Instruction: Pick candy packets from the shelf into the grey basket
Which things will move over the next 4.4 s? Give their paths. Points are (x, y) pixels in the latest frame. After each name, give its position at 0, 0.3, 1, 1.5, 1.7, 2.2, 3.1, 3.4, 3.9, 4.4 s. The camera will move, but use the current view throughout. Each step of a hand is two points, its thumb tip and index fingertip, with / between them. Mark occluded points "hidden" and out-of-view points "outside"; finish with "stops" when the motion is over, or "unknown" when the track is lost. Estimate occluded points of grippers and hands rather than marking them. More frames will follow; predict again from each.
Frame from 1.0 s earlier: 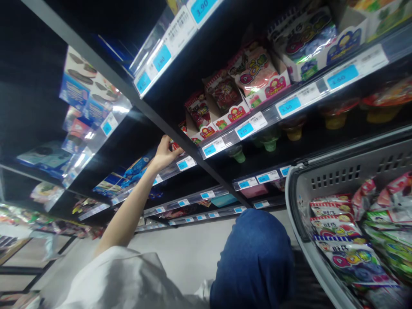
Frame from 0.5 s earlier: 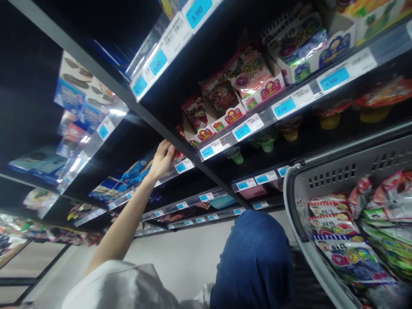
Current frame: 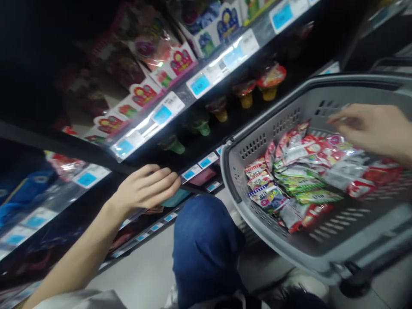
pink peach gummy candy packet: (333, 149) (333, 149) (310, 137) (321, 115) (316, 111) (307, 105) (320, 101) (319, 103) (309, 103) (310, 105)
left hand: (170, 188)/(166, 178) (260, 150)/(267, 152) (304, 132)/(312, 136) (323, 102)/(305, 104) (312, 91)/(294, 96) (296, 85)/(287, 92) (297, 84)/(287, 87) (293, 95)/(283, 90) (302, 85)/(281, 93) (299, 81)/(283, 87)
right hand: (339, 123)/(329, 122) (330, 130)/(321, 128) (321, 133)/(312, 133) unknown

